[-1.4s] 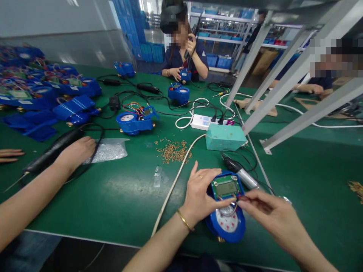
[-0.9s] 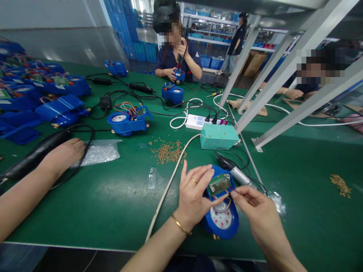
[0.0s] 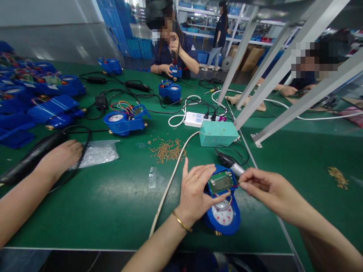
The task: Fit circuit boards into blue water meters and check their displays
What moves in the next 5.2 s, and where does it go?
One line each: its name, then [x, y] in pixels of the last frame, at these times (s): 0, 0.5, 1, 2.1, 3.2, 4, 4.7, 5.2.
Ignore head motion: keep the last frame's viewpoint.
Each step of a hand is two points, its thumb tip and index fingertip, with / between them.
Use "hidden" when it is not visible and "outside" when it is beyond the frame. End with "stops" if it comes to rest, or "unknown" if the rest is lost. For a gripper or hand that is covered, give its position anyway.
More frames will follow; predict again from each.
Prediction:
blue water meter with LCD circuit board: [222, 200] [222, 200] [222, 201] [222, 199] [224, 202] [219, 179] [217, 186] [215, 191]
left hand: [229, 193]/[219, 170] [229, 194]/[218, 170] [231, 196]/[220, 170] [231, 200]/[221, 173] [237, 202]/[223, 173] [226, 179]/[222, 159] [252, 146]/[256, 130] [214, 185]/[214, 168]
right hand: [238, 184]/[240, 188] [237, 182]/[240, 186] [237, 185]/[233, 186] [240, 186]/[233, 181] [238, 191]/[235, 189] [246, 192]/[233, 189] unknown

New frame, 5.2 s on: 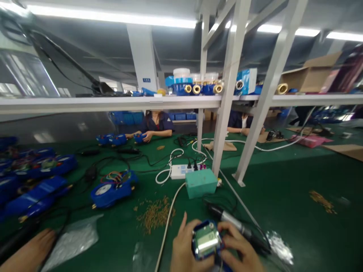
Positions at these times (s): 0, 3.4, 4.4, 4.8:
blue water meter with LCD circuit board: [209, 253] [212, 252] [220, 267] [218, 263]
left hand: [208, 245]/[202, 222] [212, 241]/[205, 220] [217, 252]/[210, 227] [220, 254]/[209, 226]
right hand: [219, 246]/[216, 247] [220, 242]/[225, 251] [228, 241]/[228, 252] [234, 247]/[236, 249]

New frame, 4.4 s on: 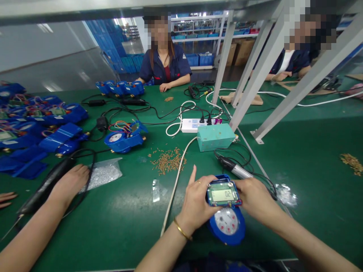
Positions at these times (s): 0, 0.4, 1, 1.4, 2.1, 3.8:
left hand: [225, 200]/[220, 182] [227, 202]/[219, 181] [227, 203]/[219, 181] [238, 220]/[221, 180] [232, 208]/[218, 180] unknown
right hand: [235, 191]/[232, 198] [245, 201]/[245, 200] [238, 199]/[239, 207] [235, 197]/[234, 204] [233, 196]/[231, 198] unknown

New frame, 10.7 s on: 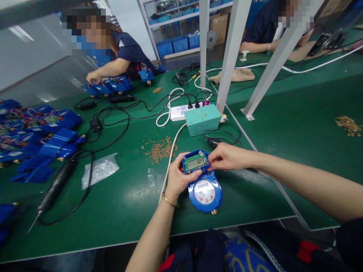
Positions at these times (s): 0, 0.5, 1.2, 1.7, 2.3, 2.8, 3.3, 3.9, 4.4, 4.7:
blue water meter with LCD circuit board: [202, 181] [203, 180] [203, 181] [207, 183] [207, 185] [208, 182] [209, 181] [214, 182] stops
left hand: [202, 171]/[193, 155] [203, 171]/[194, 155] [203, 171]/[194, 155] [210, 177]/[201, 156] [210, 184]/[202, 159] [211, 184]/[205, 158] [212, 179]/[203, 155] [217, 181]/[205, 157] stops
right hand: [208, 173]/[218, 171] [209, 172]/[213, 174] [208, 163]/[214, 165] [214, 160]/[215, 167] [215, 159]/[216, 167] [217, 162]/[214, 158] [209, 164]/[214, 161] [210, 164]/[217, 160] [213, 173]/[219, 158] [214, 175]/[220, 159]

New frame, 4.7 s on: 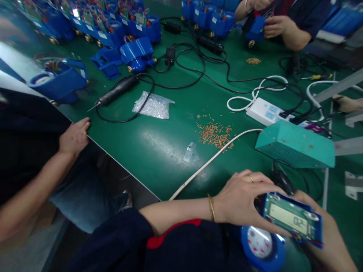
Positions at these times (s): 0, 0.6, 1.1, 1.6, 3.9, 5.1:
blue water meter with LCD circuit board: [275, 231] [264, 219] [271, 220] [277, 222] [258, 207] [256, 220]
left hand: [292, 238]/[288, 200] [267, 211]/[277, 188] [273, 212]/[276, 188] [272, 210]/[272, 186] [268, 210]/[263, 183] [262, 230]/[269, 194]
right hand: [274, 218]/[291, 209] [275, 198]/[282, 197] [315, 229]/[304, 218] [312, 224]/[307, 229] [285, 211]/[282, 189] [294, 215]/[278, 198]

